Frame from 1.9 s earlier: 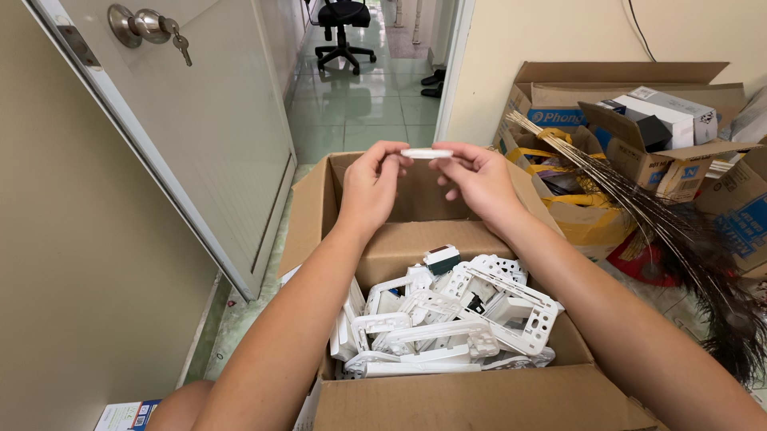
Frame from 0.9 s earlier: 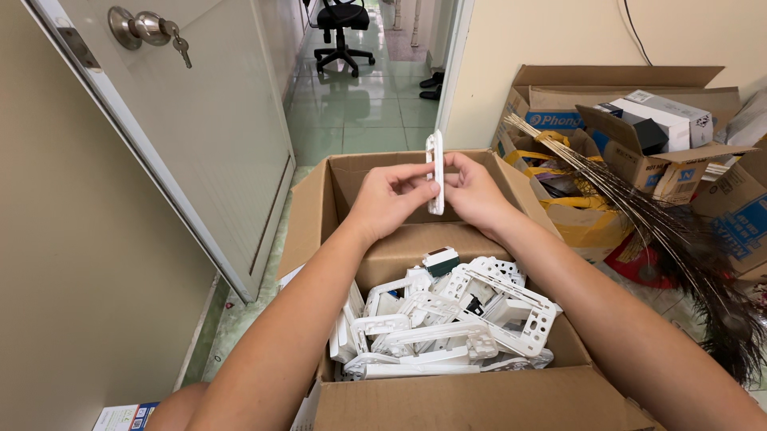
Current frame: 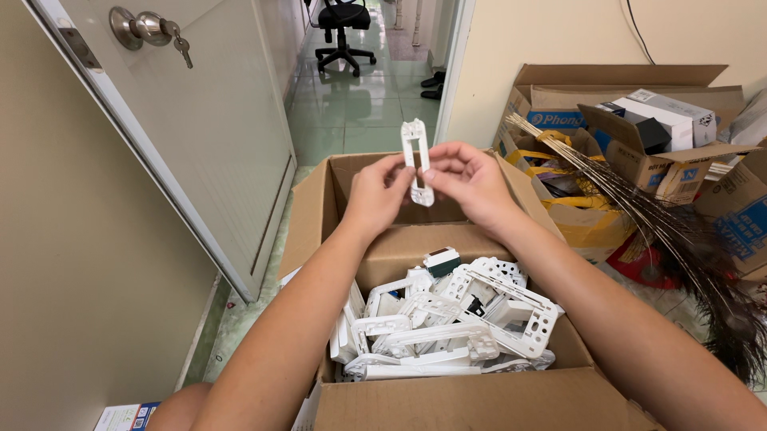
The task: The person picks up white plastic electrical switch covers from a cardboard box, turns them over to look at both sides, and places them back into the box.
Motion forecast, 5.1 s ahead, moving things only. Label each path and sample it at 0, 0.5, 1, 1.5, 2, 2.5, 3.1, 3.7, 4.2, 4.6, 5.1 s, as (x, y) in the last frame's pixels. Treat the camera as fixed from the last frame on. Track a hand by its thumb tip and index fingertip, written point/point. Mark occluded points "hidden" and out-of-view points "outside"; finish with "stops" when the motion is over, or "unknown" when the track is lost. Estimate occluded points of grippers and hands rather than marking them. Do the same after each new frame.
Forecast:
white plastic switch frame: (417, 162) (423, 156) (427, 160) (422, 158) (425, 164) (425, 152) (424, 153) (423, 159) (437, 170) (423, 158) (419, 169)
left hand: (413, 172)/(415, 161) (409, 169)/(409, 166) (394, 166)/(409, 162) (409, 174)/(398, 149) (403, 173)/(409, 166) (404, 165)/(402, 147) (392, 151)/(411, 159) (404, 169)/(393, 142) (447, 193)/(439, 162) (410, 173)/(403, 155) (411, 177)/(416, 159)
right hand: (422, 176)/(425, 154) (438, 163)/(435, 151) (455, 157)/(438, 152) (435, 170)/(439, 153) (433, 169)/(436, 153) (437, 163)/(445, 148) (441, 160)/(436, 149) (429, 169)/(436, 155) (429, 182)/(432, 158) (438, 169)/(435, 151) (415, 188)/(416, 161)

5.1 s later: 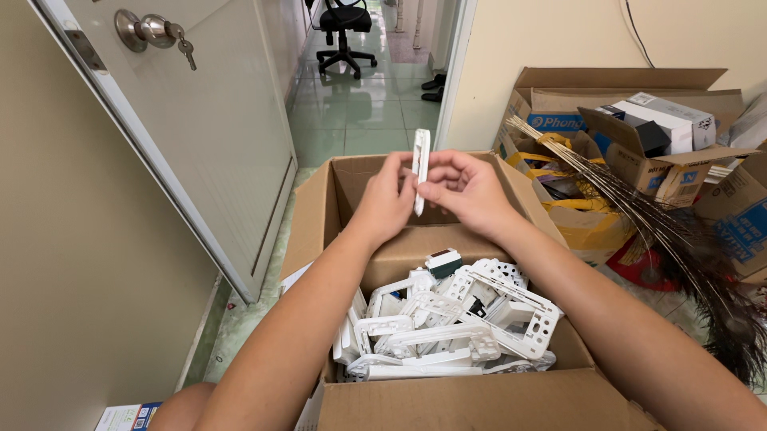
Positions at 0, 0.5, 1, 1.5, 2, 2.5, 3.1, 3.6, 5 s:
white plastic switch frame: (421, 171) (423, 159) (431, 161) (427, 157) (430, 163) (424, 155) (428, 162) (433, 166) (428, 182)
left hand: (412, 179)/(418, 161) (407, 171)/(407, 157) (402, 169)/(417, 158) (413, 179)/(410, 153) (407, 169)/(417, 157) (398, 162)/(412, 156) (395, 153)/(414, 164) (436, 183)/(418, 165) (404, 169)/(399, 183)
right hand: (416, 190)/(418, 163) (436, 164)/(432, 159) (456, 158)/(441, 155) (439, 171)/(445, 149) (436, 169)/(437, 153) (450, 172)/(438, 155) (458, 159)/(441, 155) (431, 182)/(434, 167) (441, 174)/(441, 167)

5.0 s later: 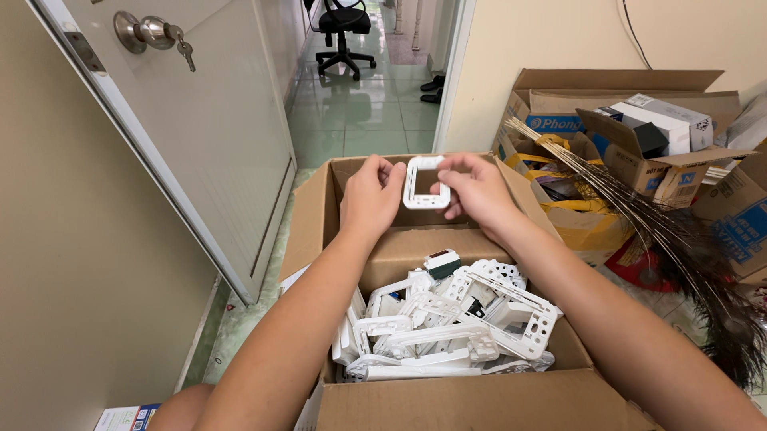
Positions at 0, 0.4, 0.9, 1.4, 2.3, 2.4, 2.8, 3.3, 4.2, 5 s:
white plastic switch frame: (501, 310) (501, 310) (504, 309) (514, 262) (415, 154) (416, 159) (419, 159) stops
left hand: (403, 169)/(398, 183) (412, 176)/(405, 190) (411, 190)/(404, 202) (414, 191)/(404, 204) (398, 168)/(404, 160) (401, 170)/(405, 162) (404, 170)/(407, 161) (404, 169)/(408, 162) (401, 170)/(404, 165) (395, 164)/(408, 152)
right hand: (440, 175)/(440, 167) (426, 188)/(421, 189) (530, 332)/(480, 283) (544, 268)/(505, 246) (427, 162)/(421, 155) (425, 165)/(421, 159) (435, 168)/(429, 161) (436, 165)/(435, 153) (431, 175)/(434, 158) (444, 169)/(434, 146)

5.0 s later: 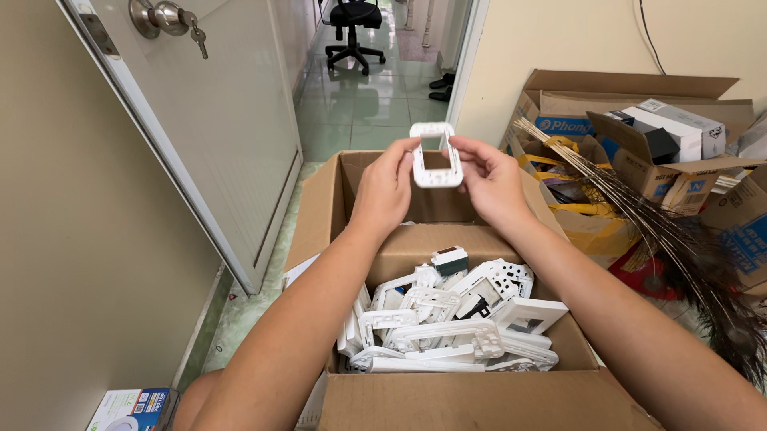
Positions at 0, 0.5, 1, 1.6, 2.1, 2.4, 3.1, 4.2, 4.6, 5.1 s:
white plastic switch frame: (435, 154) (434, 156) (432, 159) (446, 176) (432, 163) (432, 160) (432, 164) (433, 153) (443, 151) (436, 152)
left hand: (406, 159)/(420, 147) (400, 161)/(422, 153) (414, 165)/(417, 155) (455, 196)/(451, 164) (423, 174)/(418, 162) (425, 174)/(416, 159) (417, 164)/(422, 157) (417, 168)/(409, 148) (419, 164)/(423, 155) (418, 168)/(411, 155)
right hand: (454, 166)/(446, 142) (457, 162)/(446, 150) (444, 169)/(447, 152) (441, 186)/(442, 165) (441, 170)/(446, 149) (444, 164)/(448, 146) (433, 172)/(439, 150) (442, 167)/(452, 150) (440, 161)/(447, 148) (447, 164)/(460, 147)

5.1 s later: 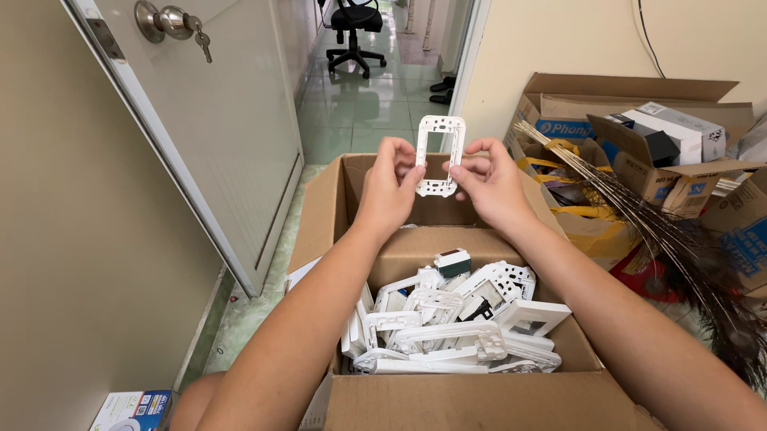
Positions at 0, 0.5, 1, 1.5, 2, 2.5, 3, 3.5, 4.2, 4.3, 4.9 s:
white plastic switch frame: (439, 156) (438, 159) (435, 161) (450, 177) (437, 164) (434, 180) (439, 157) (436, 156) (439, 153) (436, 154) (436, 160)
left hand: (420, 171)/(414, 159) (414, 153)/(423, 162) (419, 172)/(414, 161) (459, 204)/(451, 175) (427, 178)/(425, 165) (438, 187)/(440, 171) (422, 165)/(421, 160) (418, 173)/(413, 155) (417, 169)/(419, 148) (415, 170)/(413, 151) (408, 153)/(423, 168)
right hand: (449, 167)/(462, 150) (453, 168)/(447, 154) (441, 173)/(445, 160) (438, 197)/(438, 164) (446, 173)/(448, 153) (422, 196)/(434, 160) (451, 161)/(447, 155) (445, 171)/(446, 154) (446, 168)/(457, 148) (446, 166)/(461, 147) (452, 170)/(446, 161)

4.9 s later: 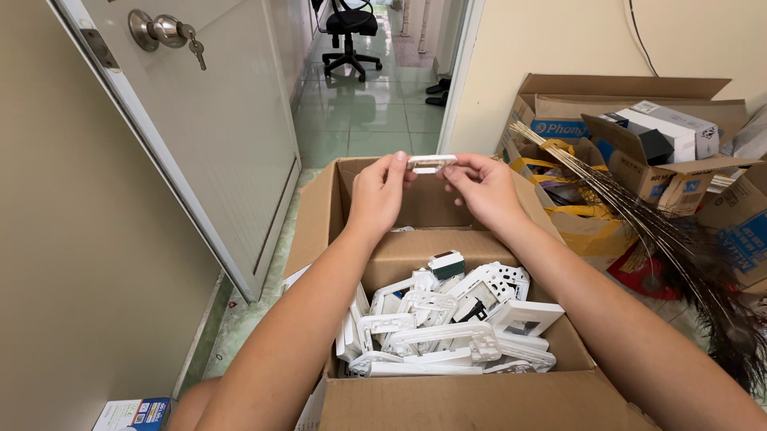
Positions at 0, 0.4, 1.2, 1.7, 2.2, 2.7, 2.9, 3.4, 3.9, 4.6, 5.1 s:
white plastic switch frame: (429, 163) (428, 166) (427, 168) (429, 180) (428, 208) hidden hidden hidden hidden hidden hidden
white plastic switch frame: (478, 293) (478, 293) (478, 293) (478, 293) (478, 293) (478, 293) (477, 301) (494, 236) (424, 178) (428, 161) (429, 160)
left hand: (402, 156)/(417, 171) (413, 177)/(406, 160) (419, 183)/(414, 166) (424, 192)/(426, 180) (411, 176)/(401, 176) (410, 184)/(405, 183) (411, 189)/(408, 189) (436, 191)/(434, 198) (430, 176)/(431, 182) (385, 171)/(385, 150) (413, 175)/(420, 164)
right hand: (446, 172)/(440, 164) (436, 179)/(440, 164) (438, 175)/(446, 158) (430, 188)/(438, 172) (440, 187)/(433, 180) (485, 288)/(481, 272) (502, 298)/(487, 287) (496, 190)/(479, 195) (438, 148)/(438, 144) (438, 169)/(442, 163) (440, 167)/(443, 152)

